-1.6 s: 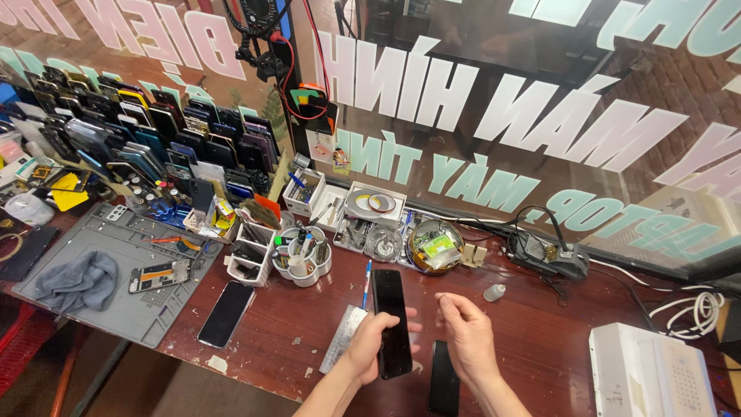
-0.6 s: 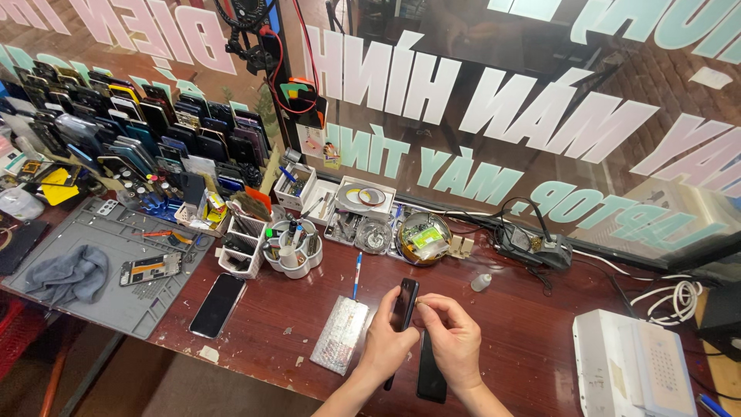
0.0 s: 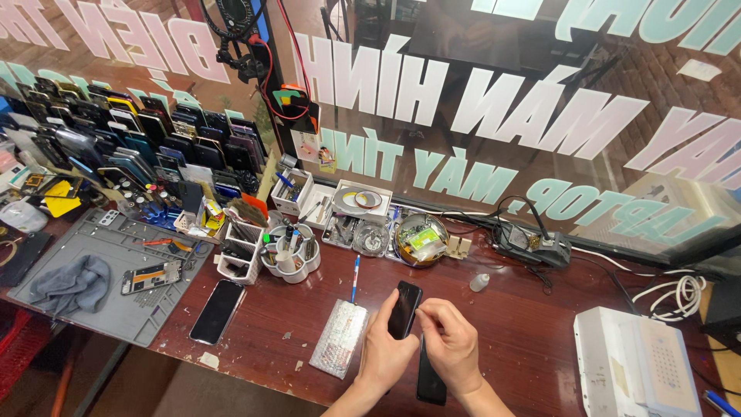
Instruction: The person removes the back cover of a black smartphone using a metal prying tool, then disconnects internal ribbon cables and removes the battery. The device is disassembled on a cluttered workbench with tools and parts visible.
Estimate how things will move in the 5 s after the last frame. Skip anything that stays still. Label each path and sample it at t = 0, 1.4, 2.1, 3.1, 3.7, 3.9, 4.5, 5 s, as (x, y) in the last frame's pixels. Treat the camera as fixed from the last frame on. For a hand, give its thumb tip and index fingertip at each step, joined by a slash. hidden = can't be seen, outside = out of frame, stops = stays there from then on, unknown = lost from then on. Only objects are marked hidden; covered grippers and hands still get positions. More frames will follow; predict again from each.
black smartphone: (401, 321) (419, 313) (406, 344) (407, 344) (407, 349) (393, 339) (363, 336) (369, 330)
small SIM card tray: hidden hidden hidden hidden (447, 301) (439, 297) (421, 303) (421, 302)
small SIM ejector pin: (416, 309) (446, 310) hidden hidden hidden hidden hidden hidden
left hand: (412, 337)/(393, 292) (426, 334)/(419, 282) (427, 342)/(431, 339) (427, 342)/(426, 344) (427, 348)/(424, 350) (413, 336)/(413, 327) (379, 335)/(372, 317) (387, 326)/(381, 311)
right hand: (420, 313)/(424, 310) (453, 309)/(449, 316) (447, 317)/(441, 299) (448, 319)/(447, 315) (451, 303)/(446, 297) (437, 300)/(438, 302) (421, 304)/(432, 300) (439, 305)/(439, 299)

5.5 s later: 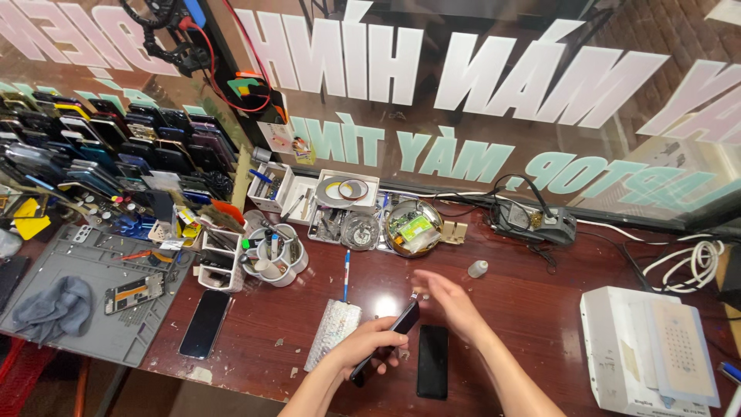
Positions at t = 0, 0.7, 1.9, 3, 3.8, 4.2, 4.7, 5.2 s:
black smartphone: (386, 342) (438, 325) (289, 316) (343, 306) (414, 304) (411, 306) (408, 308) (401, 310)
metal prying tool: hidden hidden hidden (378, 295) (493, 325) (493, 345) (487, 349) (468, 381)
left hand: (403, 338)/(408, 333) (424, 306)/(412, 300) (275, 306)/(277, 299) (332, 285)/(346, 286) (410, 281)/(398, 278) (409, 285)/(392, 277) (406, 287)/(389, 282) (409, 290)/(388, 285)
right hand: (431, 284)/(418, 275) (466, 345)/(469, 338) (300, 238)/(302, 236) (377, 274)/(371, 273) (468, 323)/(467, 320) (466, 339)/(468, 337) (461, 342)/(461, 341) (445, 352)/(453, 358)

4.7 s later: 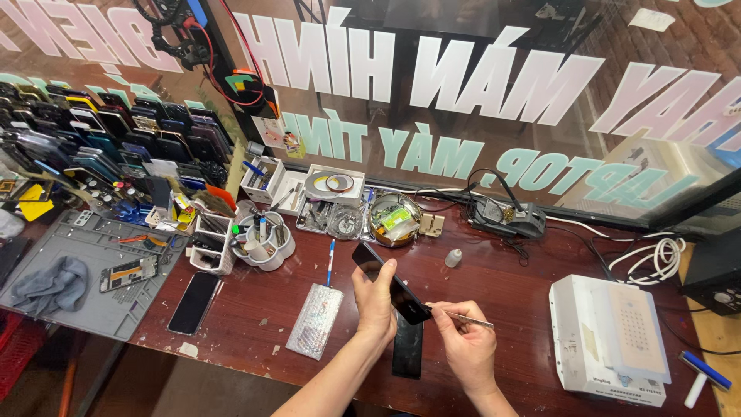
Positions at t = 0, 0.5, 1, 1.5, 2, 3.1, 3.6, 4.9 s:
black smartphone: (391, 284) (385, 285) (398, 295) (390, 289) (396, 289) (413, 306) (425, 290) (486, 311)
metal prying tool: (461, 317) (440, 339) (426, 325) (429, 329) (451, 300) (462, 303) (509, 308) (542, 361)
left hand: (390, 263)/(375, 261) (393, 266)/(374, 263) (407, 280)/(394, 277) (404, 269)/(387, 268) (407, 274)/(389, 271) (433, 296)/(410, 279) (441, 303)/(415, 274) (501, 329)/(493, 301)
right hand: (437, 312)/(438, 312) (420, 315)/(427, 319) (411, 306)/(417, 306) (416, 307)/(421, 309) (424, 291)/(424, 295) (433, 288)/(436, 291) (478, 291)/(482, 294) (525, 324)/(527, 321)

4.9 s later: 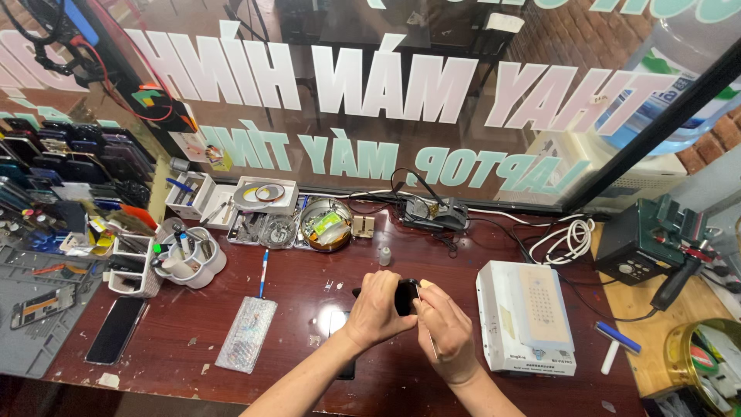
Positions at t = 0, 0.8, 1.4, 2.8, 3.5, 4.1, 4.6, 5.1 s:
black smartphone: (396, 298) (342, 297) (347, 287) (404, 287) (407, 279) (409, 283) (418, 285) (444, 291)
metal prying tool: (432, 336) (420, 310) (413, 294) (471, 292) (480, 299) (459, 303) (463, 294) (504, 288)
left hand: (412, 314)/(400, 288) (356, 316)/(358, 292) (339, 261)/(336, 270) (394, 258)/(386, 269) (404, 258)/(368, 256) (418, 266)/(371, 254) (433, 270)/(382, 254) (465, 287)/(407, 247)
right hand: (417, 304)/(418, 300) (369, 312)/(370, 301) (398, 282)/(375, 282) (446, 289)/(441, 278) (454, 292)/(451, 282) (441, 296)/(436, 287) (443, 291)/(440, 283) (479, 285)/(477, 276)

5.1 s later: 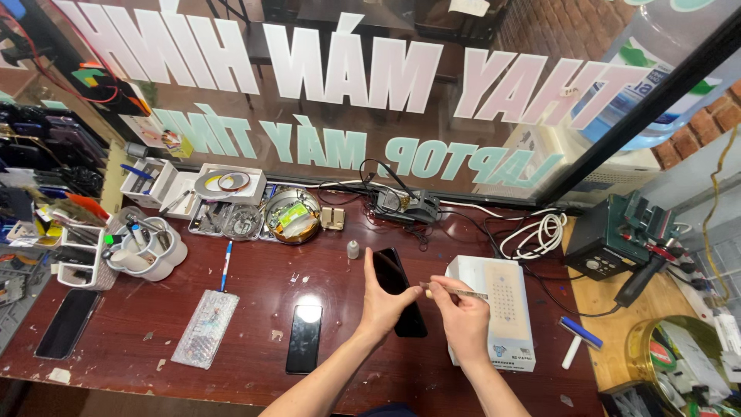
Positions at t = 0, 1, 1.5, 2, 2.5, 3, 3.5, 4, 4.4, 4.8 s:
black smartphone: (399, 293) (394, 306) (377, 304) (341, 299) (339, 304) (344, 301) (323, 299) (290, 296) (298, 292) (327, 302)
metal prying tool: (459, 291) (426, 281) (397, 298) (378, 289) (362, 281) (375, 297) (364, 280) (333, 280) (363, 271) (387, 264)
left hand: (420, 289)/(365, 246) (375, 266)/(381, 268) (352, 265)/(362, 274) (319, 271)/(327, 275) (315, 269)/(322, 276) (363, 289)/(320, 251) (339, 300)/(307, 268) (307, 300)/(277, 270) (313, 299)/(288, 266) (342, 286)/(318, 261)
right hand: (434, 287)/(433, 278) (401, 278)/(399, 268) (382, 292)/(383, 284) (336, 292)/(338, 286) (337, 279)/(338, 278) (357, 288)/(359, 284) (341, 282)/(340, 282) (311, 284)/(310, 283) (294, 293)/(296, 288) (367, 259)/(368, 262)

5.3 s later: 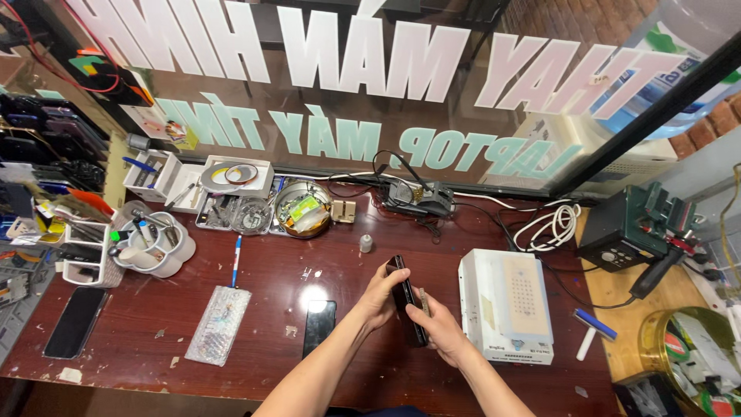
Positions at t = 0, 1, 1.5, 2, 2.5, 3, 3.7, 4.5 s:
black smartphone: (406, 301) (402, 285) (388, 284) (361, 282) (355, 283) (361, 289) (373, 307) (517, 302)
dark phone back cover: (411, 301) (425, 280) (417, 279) (411, 276) (399, 292) (402, 293) (399, 298) (399, 298)
metal prying tool: (425, 305) (439, 279) (440, 278) (438, 275) (413, 290) (417, 293) (421, 300) (426, 306)
left hand: (405, 273)/(402, 263) (390, 265)/(410, 263) (372, 263)/(400, 264) (339, 261)/(370, 266) (354, 282)/(358, 264) (361, 291)/(365, 273) (373, 308)/(376, 294) (490, 302)/(486, 293)
right hand: (408, 307)/(404, 289) (432, 280)/(420, 284) (424, 280)/(415, 282) (424, 278)/(416, 281) (404, 294)/(403, 305) (414, 293)/(415, 292) (420, 305)/(426, 293) (540, 301)/(538, 297)

